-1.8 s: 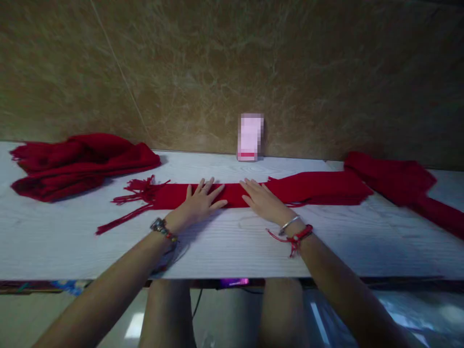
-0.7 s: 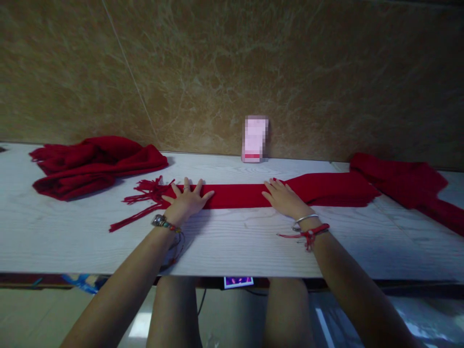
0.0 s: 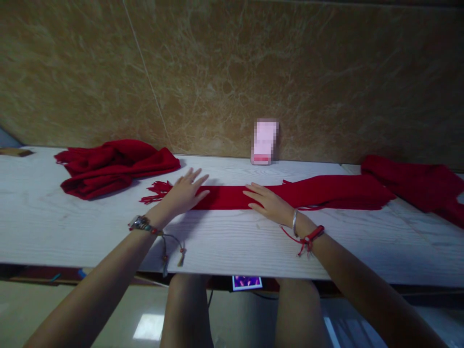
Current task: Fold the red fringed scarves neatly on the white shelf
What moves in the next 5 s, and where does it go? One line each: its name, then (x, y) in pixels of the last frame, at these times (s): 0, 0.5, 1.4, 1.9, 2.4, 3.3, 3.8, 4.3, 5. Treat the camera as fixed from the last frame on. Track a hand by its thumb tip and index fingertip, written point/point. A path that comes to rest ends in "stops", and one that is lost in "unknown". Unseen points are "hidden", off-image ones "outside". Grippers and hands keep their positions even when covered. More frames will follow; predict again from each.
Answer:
red fringed scarf: (250, 195) (248, 193) (250, 197) (249, 197) (250, 198) (278, 196) (283, 196) (286, 194) (287, 196)
left hand: (205, 193)/(206, 181) (217, 205)/(222, 199) (203, 202)/(210, 202) (205, 205)/(208, 206) (221, 205)/(226, 194) (267, 202)/(266, 198) (266, 206)/(271, 202) (263, 200)/(267, 200) (270, 212)/(274, 205)
right hand: (249, 204)/(241, 195) (251, 207)/(241, 203) (255, 203)/(248, 203) (253, 206)/(247, 210) (258, 197)/(255, 185) (298, 202)/(293, 201) (305, 201)/(293, 200) (308, 192)/(302, 196) (299, 198)/(290, 194)

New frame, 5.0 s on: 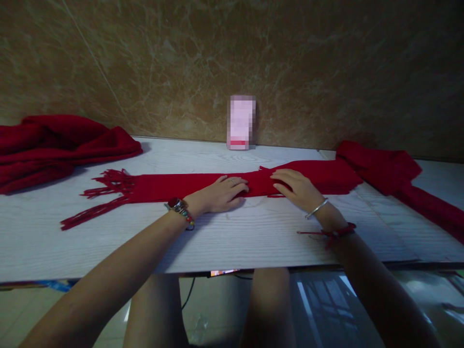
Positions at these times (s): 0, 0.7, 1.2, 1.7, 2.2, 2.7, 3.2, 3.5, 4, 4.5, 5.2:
red fringed scarf: (257, 183) (251, 184) (251, 184) (251, 184) (251, 184) (251, 184) (251, 184) (251, 184) (251, 184) (214, 184) (228, 181)
left hand: (242, 200)/(248, 193) (245, 202)/(242, 186) (246, 205)/(242, 187) (243, 194)/(241, 179) (238, 192)/(237, 178) (236, 193)/(232, 175) (238, 192)/(236, 174) unknown
right hand: (273, 185)/(265, 181) (260, 196)/(257, 181) (264, 192)/(257, 180) (297, 173)/(298, 163) (274, 187)/(268, 176) (259, 198)/(251, 185) (262, 192)/(253, 180) (259, 192)/(252, 179) (255, 195)/(250, 182) (232, 194)/(225, 194) (231, 195)/(228, 196)

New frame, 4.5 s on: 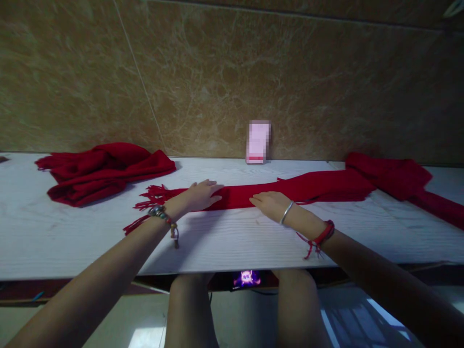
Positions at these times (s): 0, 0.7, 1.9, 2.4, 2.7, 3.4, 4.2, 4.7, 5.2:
red fringed scarf: (248, 193) (257, 190) (335, 168) (349, 179) (341, 182) (342, 181) (335, 184) (335, 183) (331, 187)
left hand: (219, 196)/(223, 188) (248, 189)/(248, 187) (354, 122)/(354, 115) (332, 182)/(333, 169) (320, 187)/(328, 175) (331, 191)/(330, 177) (315, 190)/(326, 183) (308, 195)/(326, 184) (340, 197)/(331, 175)
right hand: (258, 203)/(249, 203) (258, 204)/(253, 205) (378, 134)/(366, 136) (386, 170)/(374, 166) (378, 182)/(369, 179) (366, 183)/(352, 173) (355, 187)/(340, 182) (357, 191)/(342, 185) (336, 175)/(327, 172)

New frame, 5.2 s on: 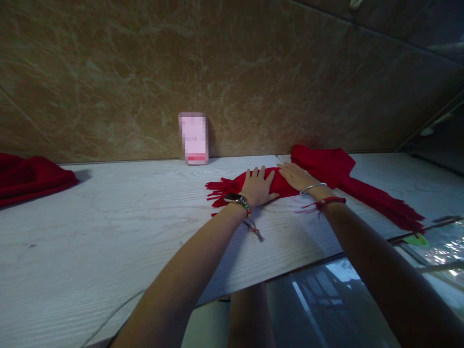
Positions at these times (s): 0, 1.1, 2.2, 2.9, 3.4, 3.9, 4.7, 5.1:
red fringed scarf: (273, 184) (178, 201) (188, 194) (194, 214) (164, 207) (162, 204) (168, 194) (166, 191)
left hand: (279, 194)/(272, 171) (159, 222)/(164, 189) (181, 210)/(182, 187) (188, 196)/(201, 189) (135, 225)/(147, 194) (140, 218)/(152, 187) (136, 199)/(145, 179) (138, 192)/(141, 175)
right hand: (277, 170)/(271, 167) (204, 184)/(204, 174) (208, 186)/(204, 168) (195, 204)/(194, 190) (164, 191)/(155, 177) (176, 245)/(171, 238) (159, 246)/(162, 223) (169, 222)/(170, 220)

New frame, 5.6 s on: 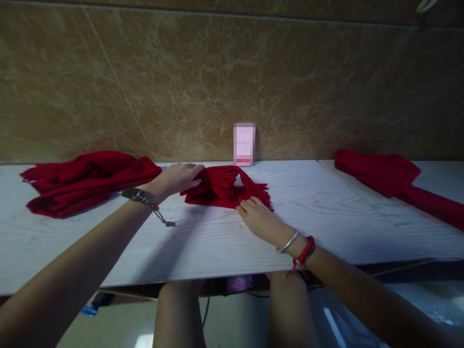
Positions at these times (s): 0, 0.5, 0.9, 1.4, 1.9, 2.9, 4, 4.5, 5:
red fringed scarf: (225, 187) (225, 186) (225, 186) (225, 186) (217, 192) (202, 202) (198, 202) stops
left hand: (200, 180)/(201, 175) (201, 183)/(204, 172) (202, 183)/(202, 173) (200, 193)/(206, 176) (176, 180)/(184, 169) (138, 217)/(149, 205) (249, 207)/(251, 195) stops
right hand: (242, 214)/(239, 213) (233, 208)/(227, 206) (235, 210)/(240, 202) (234, 205)/(230, 202) (255, 206)/(250, 203) (286, 202)/(278, 193) (329, 194)/(315, 188) (313, 195)/(313, 192) (285, 187)/(280, 187)

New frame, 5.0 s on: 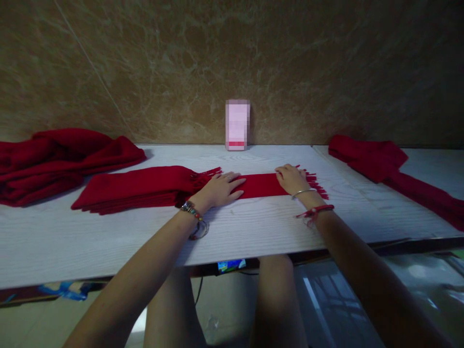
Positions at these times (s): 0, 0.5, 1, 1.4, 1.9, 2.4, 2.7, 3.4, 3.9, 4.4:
red fringed scarf: (181, 187) (185, 185) (185, 185) (185, 185) (163, 189) (193, 186) (204, 183) (217, 185) (219, 184) (206, 185)
left hand: (242, 191)/(244, 180) (243, 193)/(244, 181) (243, 194)/(244, 183) (169, 164)/(172, 150) (114, 184)/(120, 164) (135, 215)/(137, 179) (129, 210)/(137, 183) (201, 190)/(226, 187) (196, 196)/(221, 192) (263, 189)/(264, 178)
right hand: (279, 173)/(274, 172) (263, 182)/(260, 170) (267, 181)/(261, 173) (237, 186)/(231, 172) (196, 178)/(179, 173) (250, 172)/(235, 173) (279, 162)/(261, 157) (281, 179)/(266, 179) (285, 181)/(267, 178) (299, 178)/(284, 170)

